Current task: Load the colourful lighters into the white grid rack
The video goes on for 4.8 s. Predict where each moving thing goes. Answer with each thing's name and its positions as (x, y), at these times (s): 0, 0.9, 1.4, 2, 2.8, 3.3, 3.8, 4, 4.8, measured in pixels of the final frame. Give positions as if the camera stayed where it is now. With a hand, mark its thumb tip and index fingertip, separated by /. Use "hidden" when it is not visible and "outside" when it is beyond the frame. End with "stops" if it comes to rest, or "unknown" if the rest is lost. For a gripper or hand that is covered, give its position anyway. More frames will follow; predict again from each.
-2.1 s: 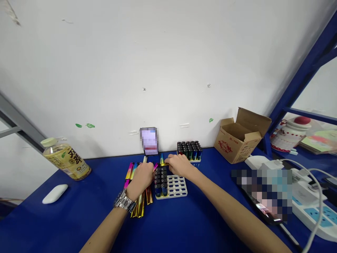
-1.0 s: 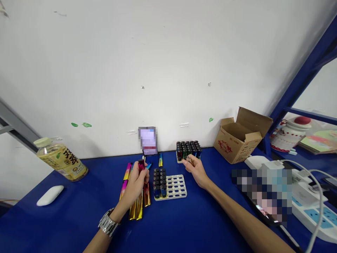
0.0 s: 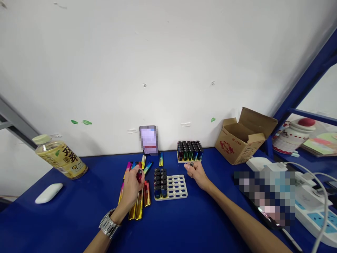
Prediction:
dark-capped metallic lighter: (191, 165) (191, 165) (177, 171) (169, 172) stops
pink and gold lighter: (141, 175) (142, 174) (143, 174) (146, 167) (175, 175) (171, 176) stops
gold gradient lighter: (139, 207) (139, 207) (139, 207) (139, 207) (139, 207) (140, 190) (142, 177) (142, 172) (189, 165)
red and gold lighter: (147, 194) (147, 194) (147, 194) (147, 194) (147, 194) (145, 187) (142, 180) (141, 177) (143, 167)
right hand: (183, 164)/(194, 173) (183, 165)/(192, 172) (176, 169)/(177, 174) (170, 172)/(170, 173) (178, 173)/(178, 175) (170, 177)/(172, 177) (171, 177)/(176, 181) (177, 175)/(177, 175) (183, 168)/(186, 166)

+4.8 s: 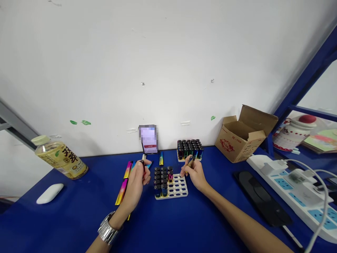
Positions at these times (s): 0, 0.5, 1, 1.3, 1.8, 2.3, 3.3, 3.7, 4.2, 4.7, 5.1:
gold gradient lighter: (190, 164) (192, 161) (193, 166) (193, 166) (184, 163) (173, 179) (170, 177) stops
red and gold lighter: (143, 167) (142, 175) (143, 175) (144, 176) (144, 175) (145, 173) (177, 177) (173, 182) (171, 185) stops
red and gold lighter: hidden hidden hidden hidden hidden hidden hidden hidden (126, 202) (134, 190) (135, 186)
magenta and gold lighter: (122, 192) (122, 192) (122, 192) (122, 192) (122, 192) (122, 192) (122, 192) (122, 192) (125, 183) hidden hidden
left hand: (143, 161)/(150, 165) (141, 165)/(143, 180) (142, 165)/(143, 181) (143, 166)/(143, 180) (143, 163)/(145, 179) (143, 162)/(149, 177) (148, 177)/(153, 175) (146, 172)/(150, 174) (130, 177)/(127, 181) (131, 204)/(132, 199) (133, 199)/(131, 204)
right hand: (183, 166)/(186, 164) (188, 160)/(186, 166) (192, 156)/(191, 172) (192, 158)/(192, 173) (184, 160)/(181, 164) (175, 173)/(175, 180) (183, 167)/(184, 178) (179, 178)/(176, 183) (175, 180)/(185, 190) (175, 179)/(185, 187) (176, 177)/(184, 186)

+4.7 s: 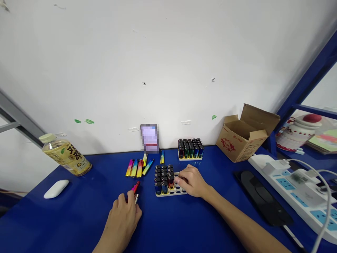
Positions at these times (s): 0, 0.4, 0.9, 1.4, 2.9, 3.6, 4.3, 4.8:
red and gold lighter: (135, 188) (136, 183) (136, 180) (146, 173) (184, 168) (174, 183) (173, 185) (171, 186)
pink and gold lighter: hidden hidden hidden hidden (144, 176) (145, 177) (155, 194) (190, 159)
magenta and gold lighter: hidden hidden hidden hidden (142, 179) (142, 178) (149, 204) (139, 183)
left hand: (132, 201)/(134, 196) (135, 195)/(133, 200) (135, 191)/(133, 186) (141, 179)/(140, 165) (148, 175)/(146, 169) (148, 175)/(147, 169) (159, 193)/(157, 187) (147, 179)/(142, 175)
right hand: (175, 177)/(185, 185) (177, 175)/(184, 184) (178, 172)/(182, 181) (165, 182)/(162, 174) (182, 159)/(181, 171) (176, 179)/(177, 184) (162, 190)/(154, 182) (187, 155)/(188, 164)

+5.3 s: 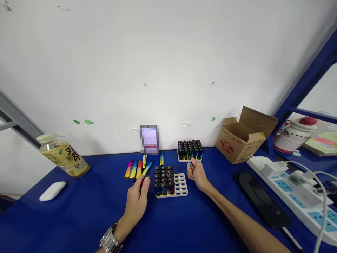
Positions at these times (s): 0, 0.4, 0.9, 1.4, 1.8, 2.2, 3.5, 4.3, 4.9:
pink and gold lighter: (192, 167) (186, 162) (179, 172) (177, 172) (177, 169) stops
magenta and gold lighter: (142, 183) (146, 185) (146, 185) (141, 185) (140, 188) (165, 190) (178, 175) stops
left hand: (148, 178)/(149, 186) (145, 174)/(149, 189) (147, 174)/(150, 189) (142, 174)/(141, 193) (140, 175)/(141, 194) (153, 196)/(160, 180) (135, 175)/(127, 175) (129, 176)/(128, 174) (136, 171)/(135, 173)
right hand: (190, 158)/(193, 173) (186, 159)/(183, 168) (181, 164)/(178, 170) (178, 169)/(172, 168) (180, 168)/(176, 167) (167, 198)/(168, 193) (177, 174)/(182, 181) (178, 173)/(184, 183) (167, 175)/(169, 178)

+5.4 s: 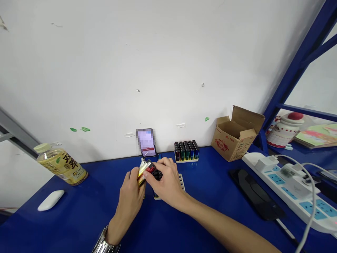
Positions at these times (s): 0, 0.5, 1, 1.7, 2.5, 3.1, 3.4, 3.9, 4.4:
red and gold lighter: (147, 173) (146, 176) (166, 171) (188, 165) (172, 179) (173, 180) (169, 181) stops
silver and gold lighter: (143, 169) (145, 167) (125, 169) (128, 169) (129, 169) (131, 170) (133, 170) (141, 168) (193, 159)
silver and gold lighter: (141, 168) (142, 166) (124, 174) (126, 174) (127, 173) (129, 174) (130, 173) (137, 180) (133, 174)
pink and gold lighter: hidden hidden (131, 187) (133, 189) (134, 189) (136, 191) (136, 193) (140, 196) (138, 193)
left hand: (140, 178)/(141, 174) (142, 176)/(143, 176) (128, 173)/(127, 174) (130, 174)/(128, 176) (131, 174)/(129, 175) (133, 175)/(132, 175) (134, 175)/(133, 174) (139, 180)/(137, 175) (137, 177)/(135, 175)
right hand: (144, 172)/(148, 174) (155, 168)/(150, 170) unknown

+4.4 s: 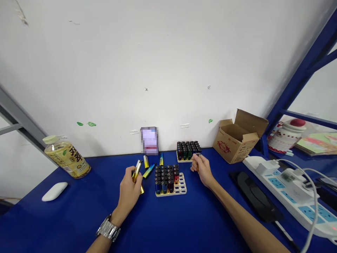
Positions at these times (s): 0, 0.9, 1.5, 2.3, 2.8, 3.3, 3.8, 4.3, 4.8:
silver and gold lighter: (196, 159) (195, 167) (192, 179) (179, 181) (178, 181) stops
silver and gold lighter: (137, 170) (138, 171) (137, 171) (139, 171) (176, 177) (193, 161) (192, 162) (196, 166) (196, 167)
blue and gold lighter: hidden hidden hidden hidden (160, 188) (141, 176) (136, 175) stops
pink and gold lighter: (141, 189) (142, 190) (141, 190) (143, 192) (158, 195) (145, 184) (148, 185) stops
left hand: (140, 173)/(138, 171) (140, 173)/(139, 172) (141, 173)/(138, 171) (142, 173)/(140, 172) (162, 189)/(161, 177) (149, 172)/(146, 173) (143, 170)/(141, 175) (143, 171)/(135, 184) (142, 172)/(136, 183)
right hand: (194, 153)/(196, 160) (190, 167)/(197, 174) (182, 173)/(186, 176) (174, 179)/(182, 180) (183, 171)/(174, 170) (190, 159)/(190, 166) (188, 161)/(187, 167) (196, 156)/(194, 172) (196, 157)/(197, 174)

